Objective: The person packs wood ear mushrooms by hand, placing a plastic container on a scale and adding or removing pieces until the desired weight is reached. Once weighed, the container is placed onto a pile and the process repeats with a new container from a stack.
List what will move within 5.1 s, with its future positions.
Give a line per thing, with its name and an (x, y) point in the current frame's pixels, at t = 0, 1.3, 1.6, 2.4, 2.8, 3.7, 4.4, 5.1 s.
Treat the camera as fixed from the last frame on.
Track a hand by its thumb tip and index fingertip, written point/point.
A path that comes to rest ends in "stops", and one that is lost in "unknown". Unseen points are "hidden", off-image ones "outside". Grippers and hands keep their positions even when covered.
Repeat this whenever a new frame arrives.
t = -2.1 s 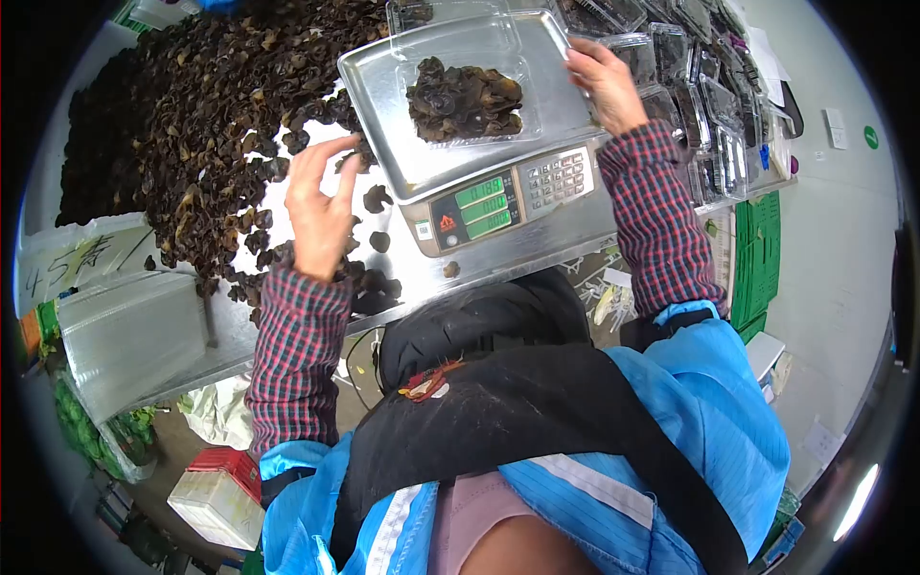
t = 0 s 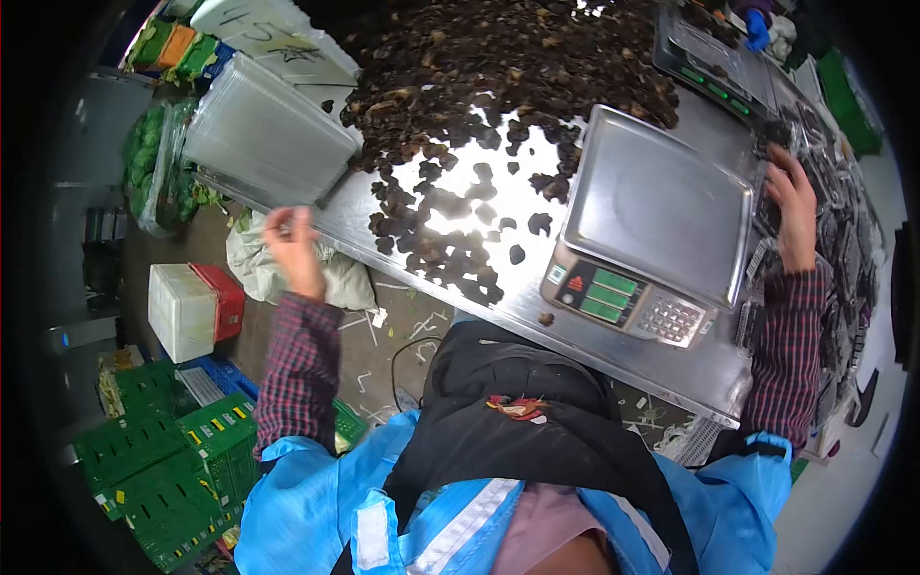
clear plastic clamshell container: hidden hidden (596, 76) (649, 193) stops
handful of wood ear mushrooms: hidden hidden (373, 205) (406, 152) (414, 143) (654, 206) (645, 210) (645, 210)

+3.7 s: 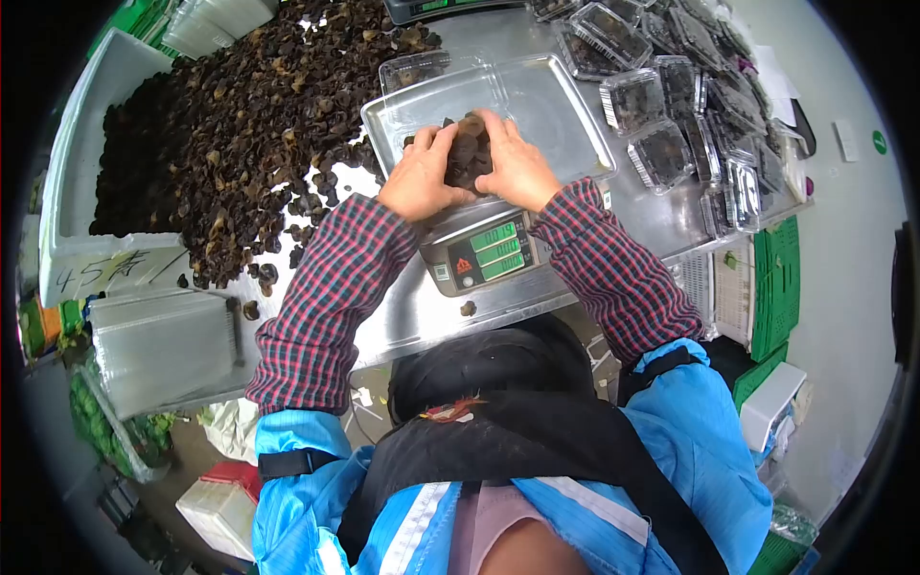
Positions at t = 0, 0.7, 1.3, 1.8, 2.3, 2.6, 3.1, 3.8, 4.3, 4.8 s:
clear plastic clamshell container: (447, 122) (447, 122) (447, 122) (447, 122) (447, 122) (447, 122) (447, 122) (469, 164) (673, 109) (667, 87)
handful of wood ear mushrooms: (466, 151) (459, 164) (459, 164) (459, 164) (459, 164) (459, 164) (459, 164) (471, 161) (673, 112) hidden
left hand: (466, 200)/(456, 127) (330, 244)/(320, 218) (351, 240)/(347, 220) (360, 249)/(354, 227) (308, 265)/(304, 247) (317, 275)/(314, 257) (386, 241)/(378, 217) (413, 220)/(401, 204) (515, 183)/(507, 168) (275, 308)/(260, 302)
right hand: (481, 183)/(480, 117) (571, 194)/(587, 152) (569, 180)/(567, 158) (505, 129)/(516, 119) (413, 260)/(414, 214) (598, 205)/(603, 185) (504, 169)/(511, 149) (530, 189)/(522, 144) (710, 146)/(703, 135) (664, 105)/(674, 94)

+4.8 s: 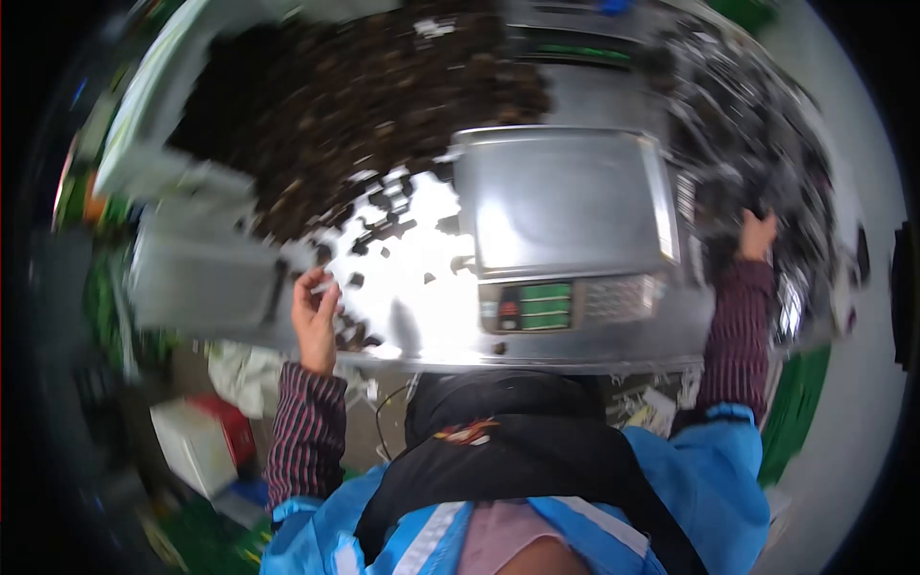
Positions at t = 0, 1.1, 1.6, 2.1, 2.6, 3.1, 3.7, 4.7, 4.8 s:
clear plastic clamshell container: hidden (146, 282) (411, 73) (568, 191) stops
handful of wood ear mushrooms: hidden hidden hidden (291, 193) (305, 202) (326, 200) (561, 207) stops
left hand: (330, 287)/(317, 276) (138, 302)/(131, 304) (221, 290)/(201, 276) (304, 212)/(256, 203) (315, 221)/(285, 194) (325, 223)/(310, 183) (543, 241)/(566, 188) (440, 218)/(449, 187) (457, 214)/(471, 179)
right hand: (738, 211)/(751, 201) (139, 295)/(144, 285) (339, 158)/(319, 151) (361, 178)/(353, 138) (326, 214)/(304, 187) (334, 216)/(331, 180) (557, 239)/(578, 202) (647, 235)/(655, 209) (636, 196)/(638, 172)

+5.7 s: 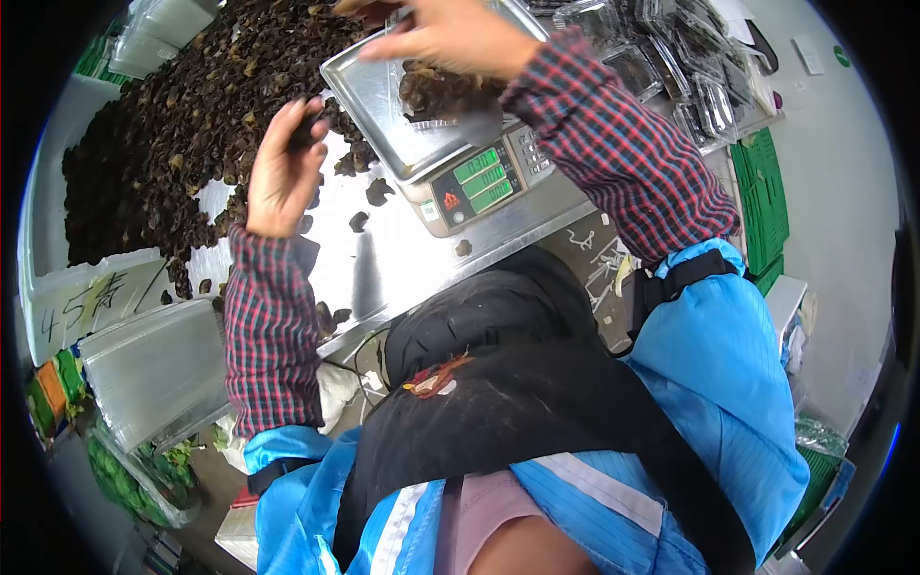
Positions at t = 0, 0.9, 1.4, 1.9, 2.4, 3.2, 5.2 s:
clear plastic clamshell container: (450, 83) (455, 77) (456, 83) (455, 80) (455, 80) (569, 77) hidden
handful of wood ear mushrooms: (448, 92) (448, 92) (448, 92) (448, 92) (448, 92) (561, 77) hidden
left hand: (292, 110)/(303, 106) (436, 108)/(408, 59) (380, 103)/(375, 106) (396, 118)/(388, 114) (308, 158)/(310, 150) (545, 135)/(528, 84) (116, 423)/(114, 434)
right hand: (363, 45)/(349, 7) (526, 59)/(532, 42) (542, 72)/(513, 44) (523, 105)/(535, 64) (616, 118)/(610, 107) (615, 81)/(613, 73) unknown

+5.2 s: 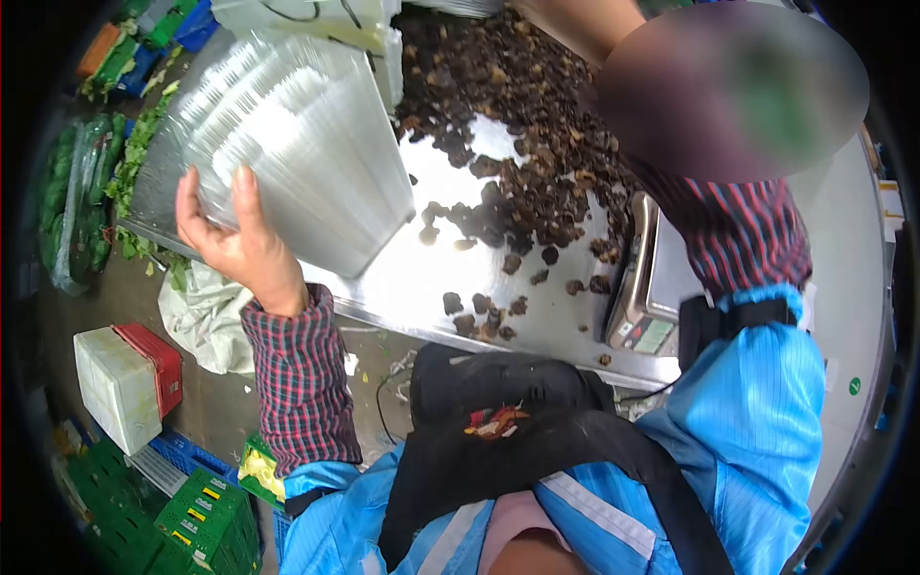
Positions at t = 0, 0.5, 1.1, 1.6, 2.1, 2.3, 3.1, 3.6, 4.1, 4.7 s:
clear plastic clamshell container: hidden (685, 244) hidden hidden (680, 266) stops
handful of wood ear mushrooms: hidden hidden (430, 22) (437, 81) (507, 196) (527, 207) (680, 277) stops
left hand: (240, 175)/(194, 175) (501, 169)/(503, 143) (464, 201)/(459, 179) (463, 175)/(436, 144) (504, 205)/(501, 158) (527, 218)/(538, 172) (676, 293)/(704, 262) (652, 282)/(658, 258) (665, 237)/(672, 220) (697, 273)/(706, 264)
right hand: outside (691, 292)/(694, 284) (427, 10)/outside (446, 89)/(422, 68) (512, 204)/(502, 177) (534, 211)/(537, 186) (691, 306)/(707, 268) (716, 327)/(727, 309) (700, 351)/(706, 337) (689, 338)/(692, 324)

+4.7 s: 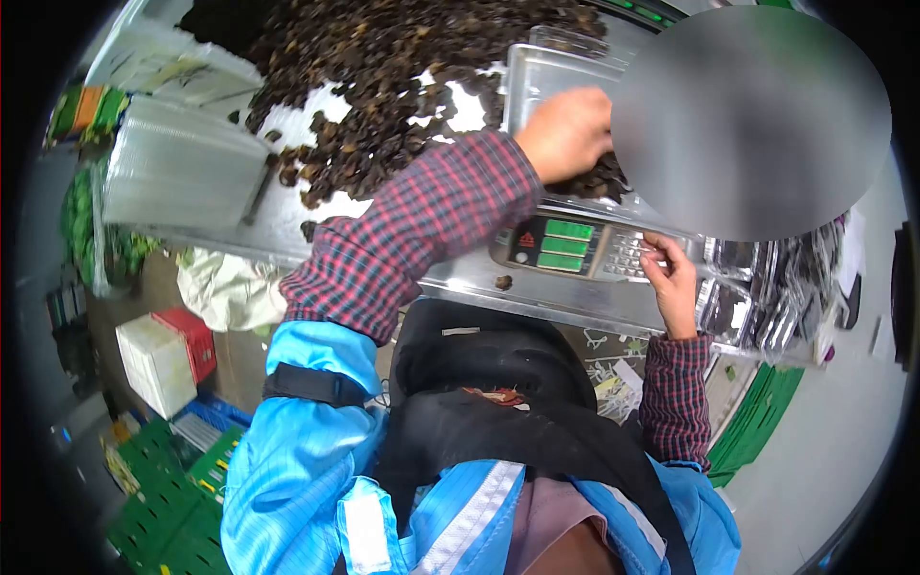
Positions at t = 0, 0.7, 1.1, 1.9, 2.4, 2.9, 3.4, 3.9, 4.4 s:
left hand: (603, 141)/(616, 123) (316, 229)/(316, 217) (318, 218)/(319, 206) (411, 185)/(420, 170) (436, 181)/(446, 165) (473, 192)/(481, 175) (478, 205)/(486, 162) (349, 193)/(354, 182) (441, 216)/(452, 195)
right hand: (641, 262)/(644, 238) (361, 172)/(347, 145) (369, 175)/(370, 163) (676, 208)/(705, 170) (704, 272)/(719, 250) (661, 170)/(668, 152) (589, 160)/(592, 147) (460, 325)/(462, 304) (704, 169)/(715, 151)

